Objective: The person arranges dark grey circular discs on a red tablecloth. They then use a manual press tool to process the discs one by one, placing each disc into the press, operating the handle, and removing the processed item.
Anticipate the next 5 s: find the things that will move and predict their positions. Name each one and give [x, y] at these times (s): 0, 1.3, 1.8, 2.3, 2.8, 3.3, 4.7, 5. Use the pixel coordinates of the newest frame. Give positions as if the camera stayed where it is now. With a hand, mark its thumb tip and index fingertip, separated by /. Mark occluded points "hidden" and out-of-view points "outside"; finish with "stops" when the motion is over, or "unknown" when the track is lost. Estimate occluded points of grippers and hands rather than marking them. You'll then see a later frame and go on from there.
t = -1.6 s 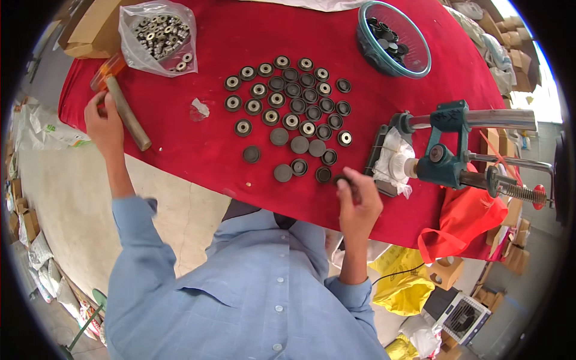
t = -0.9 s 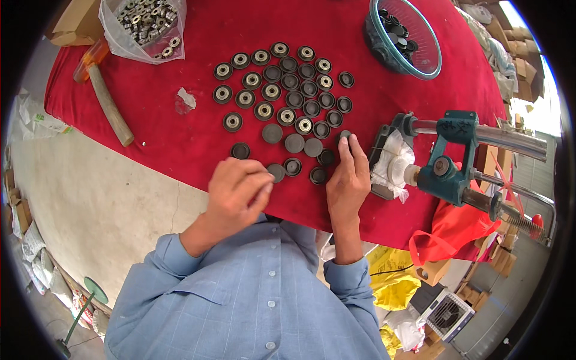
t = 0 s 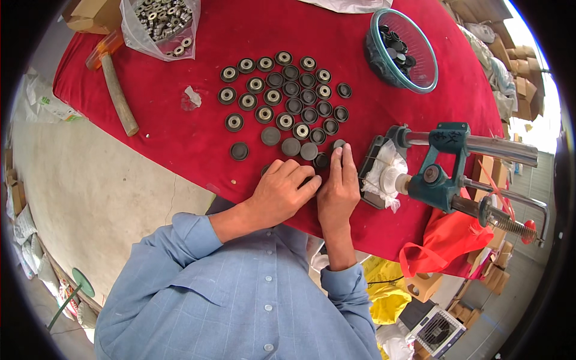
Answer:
dark grey round cap: [311, 181] [234, 121] stops
dark grey round cap: [320, 161] [327, 165] [302, 127] [302, 128] [303, 131] stops
dark grey round cap: [239, 151] [239, 151] [239, 151] [242, 151] [227, 141] [225, 112] [228, 99] [228, 100]
dark grey round cap: [287, 169] [287, 169] [287, 169] [287, 169] [287, 169] [289, 170] [299, 128] [288, 117]
left hand: [310, 193]/[317, 178] [232, 133]/[242, 122] [233, 136]/[241, 126] [240, 158]/[244, 140] [235, 144]/[233, 132] [219, 110]/[222, 98] [221, 113]/[230, 103] [224, 115]/[230, 105]
right hand: [335, 167]/[338, 148] [325, 166]/[334, 154] [306, 135]/[307, 124] [306, 148]/[304, 128] [311, 162]/[309, 139] [295, 184]/[298, 172] [304, 137]/[307, 124] [292, 128]/[290, 117]

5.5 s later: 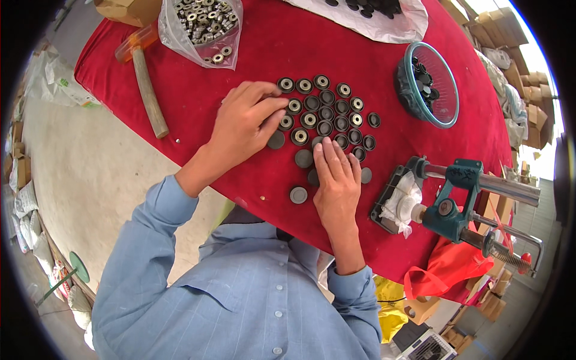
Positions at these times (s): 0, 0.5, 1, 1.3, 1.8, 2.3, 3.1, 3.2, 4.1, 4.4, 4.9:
dark grey round cap: hidden hidden [274, 78] [270, 86] [268, 93] [267, 96] stops
dark grey round cap: hidden hidden [343, 124] [342, 124] [328, 126] [301, 132] hidden hidden [300, 139] stops
dark grey round cap: hidden hidden hidden hidden hidden hidden hidden hidden [338, 130] [317, 112] [307, 118]
dark grey round cap: hidden hidden hidden hidden hidden hidden [317, 127] [318, 125] [284, 118] [286, 120] [288, 122]
left hand: [280, 114]/[285, 102] [311, 108]/[312, 93] [270, 83]/[275, 72] [266, 99]/[272, 89] [260, 106]/[268, 100] [259, 108]/[267, 99] [315, 129]/[320, 116] [315, 127]/[321, 113] [276, 130]/[284, 121] [278, 142]/[284, 129] [277, 143]/[288, 130]
right hand: [325, 171]/[319, 147] [353, 136]/[359, 122] [341, 126]/[347, 116] [338, 128]/[346, 118] [326, 130]/[333, 119] [302, 147]/[299, 132] [298, 162]/[293, 144] [309, 156]/[305, 142] [335, 134]/[340, 124] [319, 120]/[321, 111] [314, 133]/[310, 119]

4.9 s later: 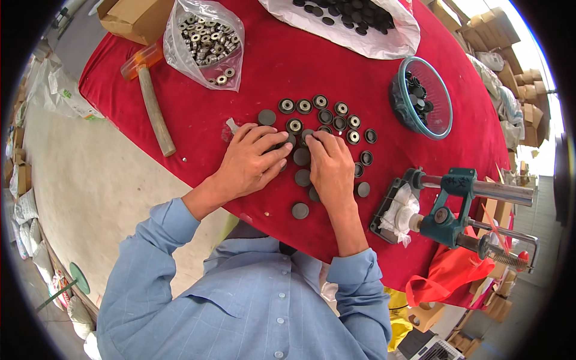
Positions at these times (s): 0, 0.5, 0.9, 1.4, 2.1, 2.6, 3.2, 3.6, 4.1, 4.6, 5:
dark grey round cap: hidden hidden hidden [346, 161] [355, 133] [351, 136] stops
dark grey round cap: hidden hidden hidden hidden hidden hidden hidden hidden [369, 121] [353, 120] [355, 121]
dark grey round cap: hidden hidden hidden hidden hidden hidden hidden hidden [324, 117] [268, 85] [287, 101]
left hand: [279, 161]/[289, 148] [278, 162]/[289, 147] [280, 154]/[287, 141] [323, 138]/[317, 126] [275, 119]/[277, 106] [285, 128]/[288, 118] [289, 142]/[297, 129] [304, 124]/[310, 113] [322, 125]/[329, 113] [266, 92]/[271, 80] [281, 111]/[287, 99]
right hand: [314, 151]/[310, 138] [312, 157]/[310, 146] [306, 158]/[306, 149] [341, 164]/[351, 155] [355, 138]/[357, 132] [348, 156]/[350, 138] [350, 135]/[353, 125] [331, 134]/[339, 122] [367, 125]/[369, 117] [355, 138]/[353, 121] [359, 139]/[357, 122]

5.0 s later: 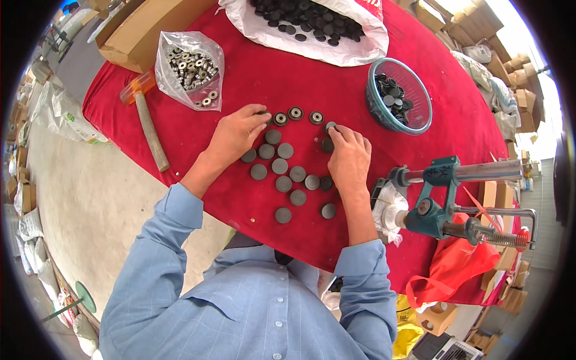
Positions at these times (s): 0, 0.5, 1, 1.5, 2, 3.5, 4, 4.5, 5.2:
dark grey round cap: hidden [349, 143] [340, 127] [315, 117] stops
dark grey round cap: hidden hidden hidden hidden hidden hidden [334, 174] [338, 176] [281, 118]
left hand: [260, 126]/[266, 115] [261, 141]/[267, 121] [264, 140]/[267, 119] [264, 142]/[268, 121] [266, 141]/[270, 120] [262, 142]/[270, 122] [261, 139]/[269, 120] [263, 140]/[271, 120] [265, 142]/[272, 121]
right hand: [338, 145]/[334, 129] [353, 151]/[357, 136] [340, 129]/[344, 121] [319, 124]/[318, 117] [341, 129]/[338, 111] [303, 130]/[299, 118] [343, 153]/[342, 139] [337, 180]/[342, 168] [289, 124]/[285, 118]

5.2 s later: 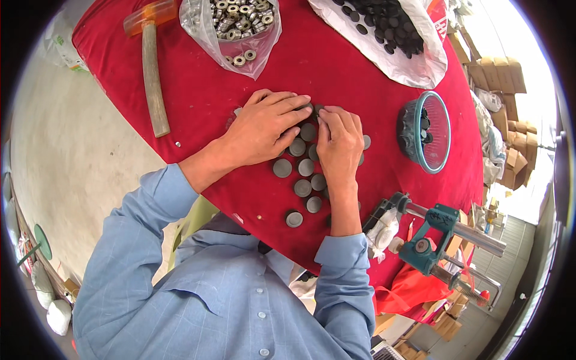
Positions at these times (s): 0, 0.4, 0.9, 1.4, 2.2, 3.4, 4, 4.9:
left hand: [292, 129]/[308, 110] [292, 128]/[308, 107] [292, 123]/[302, 101] [296, 124]/[303, 93] [318, 135]/[338, 111] [290, 173]/[300, 134] [298, 185]/[316, 169] [312, 208]/[330, 184]
right hand: [324, 120]/[323, 112] [324, 136]/[319, 118] [336, 201]/[345, 187] [426, 155]/[431, 149] [342, 156]/[354, 133] [357, 174]/[371, 159] [365, 185]/[366, 169] [368, 186]/[364, 170]

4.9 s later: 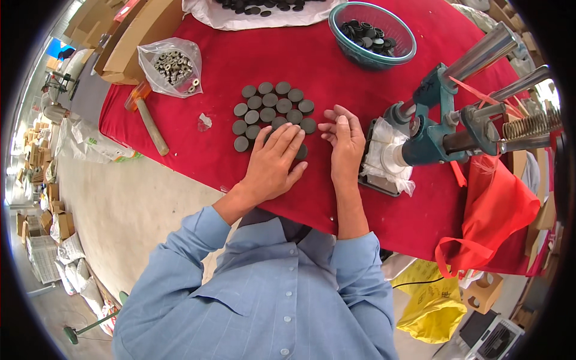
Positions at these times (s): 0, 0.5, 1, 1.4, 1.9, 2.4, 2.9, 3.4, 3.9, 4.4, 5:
left hand: [304, 166]/[303, 133] [300, 166]/[304, 134] [262, 165]/[261, 142] [238, 144]/[233, 121] [245, 164]/[244, 142] [247, 164]/[248, 145] [247, 162]/[248, 138] [249, 167]/[255, 139] [249, 152]/[245, 124] [259, 150]/[253, 121] [267, 147]/[270, 121]
right hand: [343, 117]/[335, 107] [316, 132]/[311, 107] [324, 135]/[320, 107] [329, 132]/[324, 109] [327, 132]/[324, 112] [326, 132]/[322, 116] stops

